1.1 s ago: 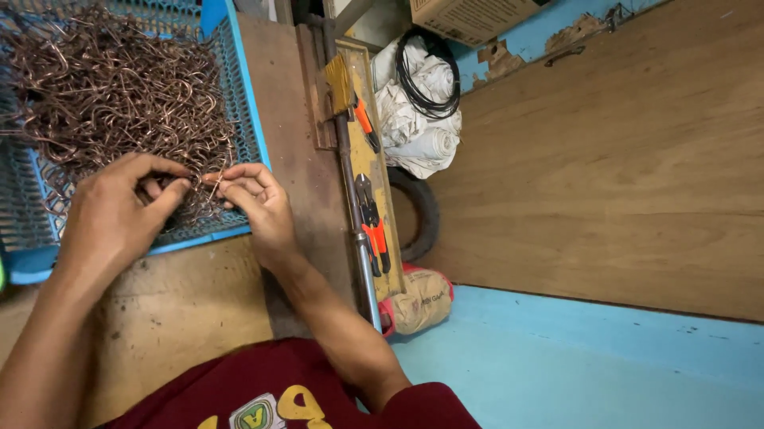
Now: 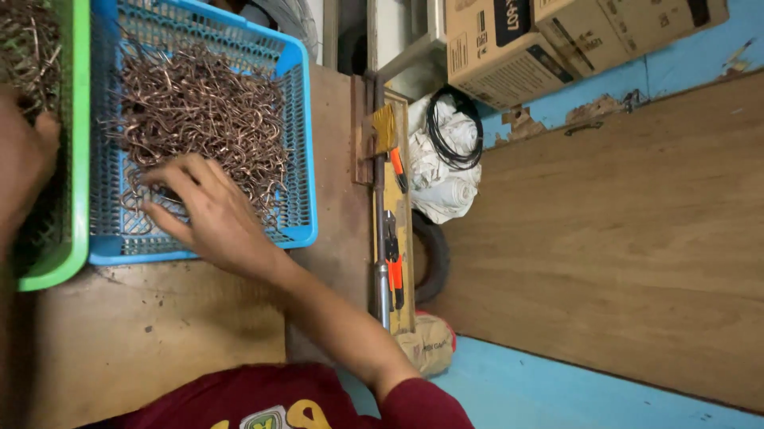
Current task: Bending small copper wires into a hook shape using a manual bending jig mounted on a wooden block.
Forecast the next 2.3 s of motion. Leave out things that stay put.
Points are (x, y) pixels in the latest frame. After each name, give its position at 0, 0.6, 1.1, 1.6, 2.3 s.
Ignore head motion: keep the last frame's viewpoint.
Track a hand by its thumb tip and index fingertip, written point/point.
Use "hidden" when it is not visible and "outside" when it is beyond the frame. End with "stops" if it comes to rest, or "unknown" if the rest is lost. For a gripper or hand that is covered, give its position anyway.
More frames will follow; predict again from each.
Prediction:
left hand: (49, 113)/(31, 102) (50, 99)/(41, 98) (61, 77)/(49, 93) unknown
right hand: (143, 207)/(146, 183) (100, 173)/(96, 143) (119, 185)/(113, 160) (136, 180)/(134, 143) (319, 175)/(317, 159)

